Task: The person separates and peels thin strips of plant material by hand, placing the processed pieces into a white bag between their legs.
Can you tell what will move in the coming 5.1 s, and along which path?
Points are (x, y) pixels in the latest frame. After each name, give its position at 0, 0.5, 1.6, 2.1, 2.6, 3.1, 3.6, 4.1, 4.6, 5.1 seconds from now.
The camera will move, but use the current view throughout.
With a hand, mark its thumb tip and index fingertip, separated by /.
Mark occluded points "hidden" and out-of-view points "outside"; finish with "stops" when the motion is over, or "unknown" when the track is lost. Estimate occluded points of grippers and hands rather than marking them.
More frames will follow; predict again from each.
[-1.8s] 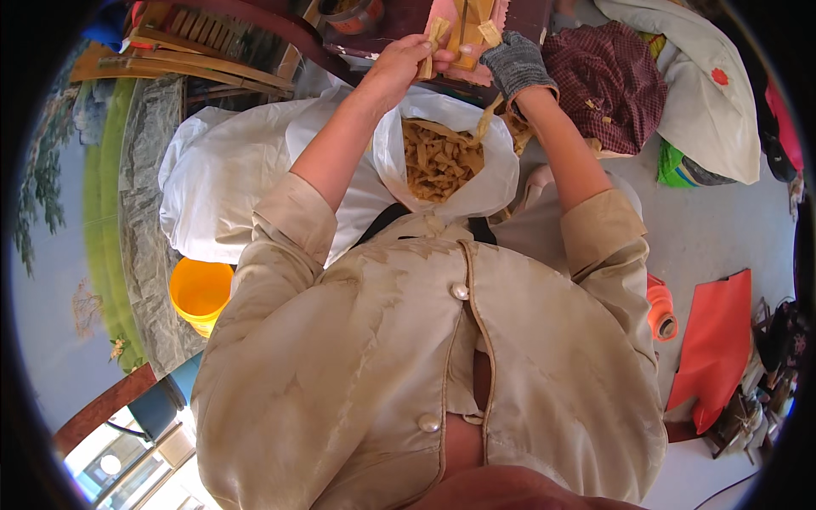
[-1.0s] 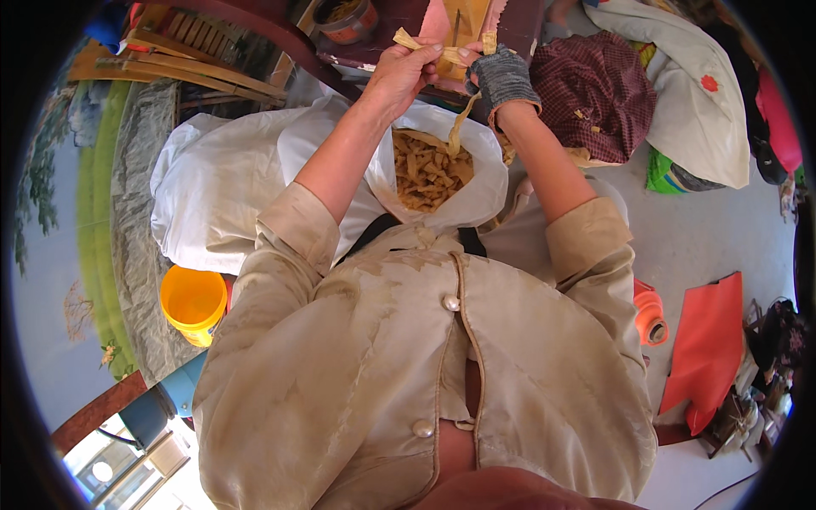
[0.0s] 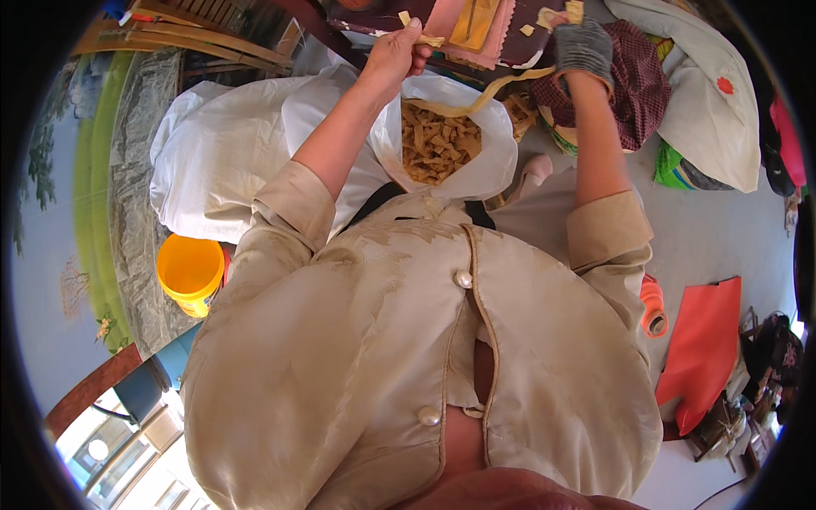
long tan strip: (507, 80) (439, 70) (444, 50) (440, 50) (468, 34) (438, 96) (456, 31) (470, 12) (484, 102) (474, 102)
left hand: (417, 25)/(432, 40) (454, 97)/(470, 108) (434, 53)/(442, 42) (433, 51)/(439, 42) (423, 35)/(426, 24) (428, 96)/(437, 81) (443, 31)/(453, 28) (449, 7)/(452, 18) (443, 24)/(452, 20) (433, 23)/(436, 18)
right hand: (552, 14)/(561, 20) (454, 78)/(449, 67) (446, 63)/(452, 50) (450, 50)/(443, 57) (518, 13)/(505, 26) (432, 99)/(456, 105) (469, 43)/(478, 41) (486, 19)/(486, 17) (457, 38)/(468, 50) (459, 35)/(456, 45)

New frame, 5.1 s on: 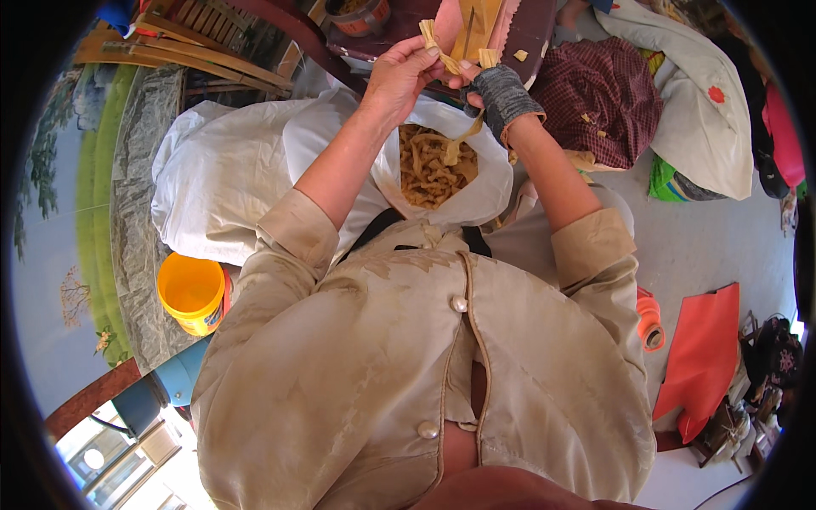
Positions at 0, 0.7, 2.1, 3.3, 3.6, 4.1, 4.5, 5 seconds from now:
long tan strip: (472, 129) (475, 113) (429, 102) (444, 78) (444, 78) (459, 65) (467, 167) (455, 53)
left hand: (433, 50)/(435, 45) (446, 39)/(445, 42) (446, 113)/(470, 124) (431, 81)/(441, 74) (432, 79)/(438, 77) (416, 67)/(414, 58) (435, 112)/(435, 100) (439, 53)/(444, 51)
right hand: (458, 62)/(454, 72) (472, 49)/(473, 54) (443, 113)/(443, 99) (452, 95)/(455, 81) (453, 82)/(447, 82) (498, 54)/(498, 57) (443, 100)/(450, 97) (472, 60)/(478, 58)

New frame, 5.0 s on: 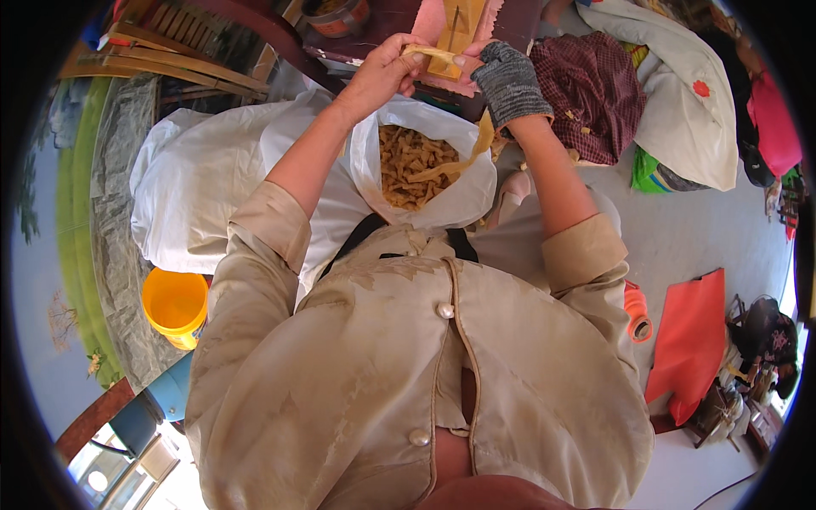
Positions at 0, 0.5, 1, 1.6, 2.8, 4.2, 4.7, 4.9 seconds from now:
long tan strip: (437, 54) (447, 31) (419, 76) (431, 114) (420, 79) (432, 64) (449, 33) (452, 38)
left hand: (420, 55)/(426, 52) (430, 30)/(431, 30) (428, 95)/(440, 115) (431, 123)/(443, 130) (417, 82)/(419, 70) (417, 68)/(417, 60) (430, 30)/(433, 34) (430, 37)/(428, 40)
right hand: (455, 61)/(461, 58) (463, 40)/(472, 37) (432, 94)/(434, 80) (425, 97)/(431, 90) (430, 81)/(423, 87) (442, 66)/(447, 60) (464, 37)/(468, 39) (467, 51)/(475, 45)

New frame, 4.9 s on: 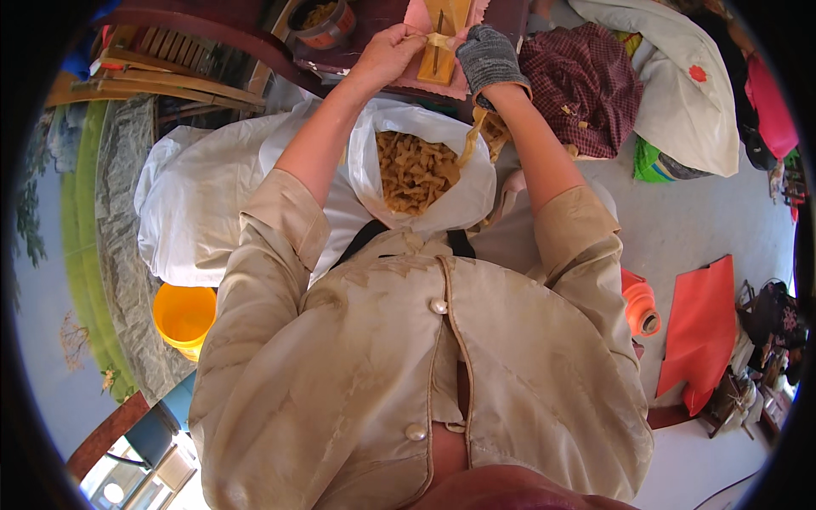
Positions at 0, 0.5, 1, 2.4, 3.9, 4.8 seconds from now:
long tan strip: (440, 41) (391, 112) (410, 124) (418, 80) (423, 58) (423, 70)
left hand: (418, 42)/(416, 45) (414, 123)/(436, 137) (412, 131)/(424, 132) (414, 94)/(413, 80) (408, 63)/(414, 57) (412, 88)/(411, 73)
right hand: (457, 53)/(464, 47) (404, 123)/(405, 109) (409, 107)/(409, 103) (432, 70)/(431, 78) (441, 66)/(455, 63) (448, 67)/(451, 59)

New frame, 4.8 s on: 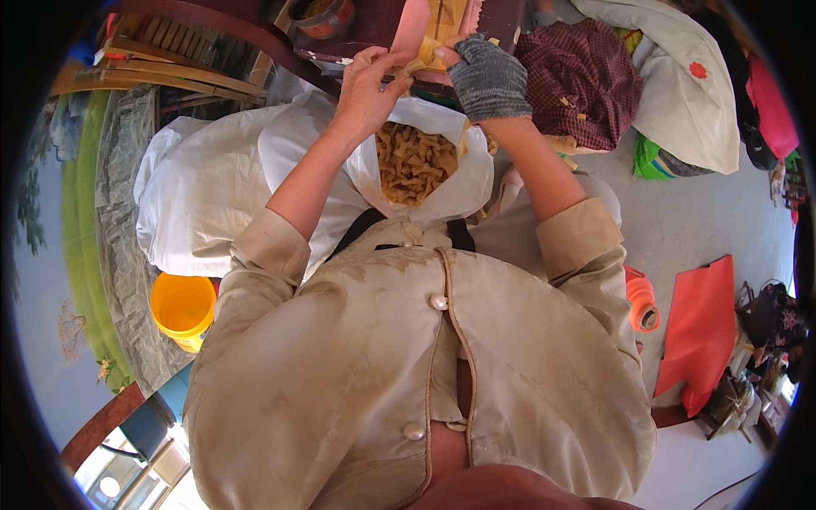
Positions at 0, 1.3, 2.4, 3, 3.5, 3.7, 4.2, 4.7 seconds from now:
long tan strip: (422, 57) (411, 98) (407, 64) (418, 62) (404, 95) (391, 89) (385, 60) (381, 88)
left hand: (411, 74)/(410, 60) (399, 88)/(412, 76) (409, 77)/(412, 72) (371, 78)/(373, 67) (388, 103)/(388, 95) (388, 87)/(387, 80) (400, 61)/(426, 71) (357, 54)/(376, 53)
right hand: (447, 55)/(451, 47) (412, 89)/(416, 89) (422, 67)/(425, 71) (464, 45)/(469, 49) (404, 92)/(410, 93) (399, 95)/(402, 83) (414, 68)/(419, 70) (395, 104)/(401, 113)

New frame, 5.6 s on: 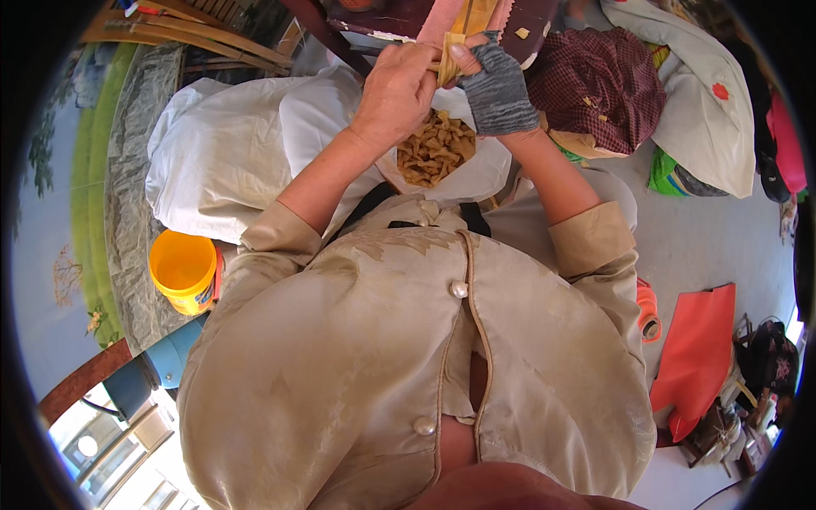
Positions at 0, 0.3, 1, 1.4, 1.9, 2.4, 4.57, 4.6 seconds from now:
long tan strip: (449, 61) (437, 64) (432, 44) (448, 38) (434, 76) (452, 34) (457, 27) (458, 25)
left hand: (429, 72)/(438, 58) (431, 59)/(436, 45) (434, 54)/(437, 53) (405, 42)/(407, 42) (439, 90)/(422, 84) (436, 34)/(440, 34) (444, 20)/(444, 21) (445, 18)/(445, 19)
right hand: (447, 53)/(453, 58) (444, 56)/(444, 59) (438, 58)/(435, 56) (502, 24)/(508, 31) (435, 73)/(447, 71) (468, 39)/(477, 36) (472, 30)/(477, 30) (473, 28)/(478, 28)

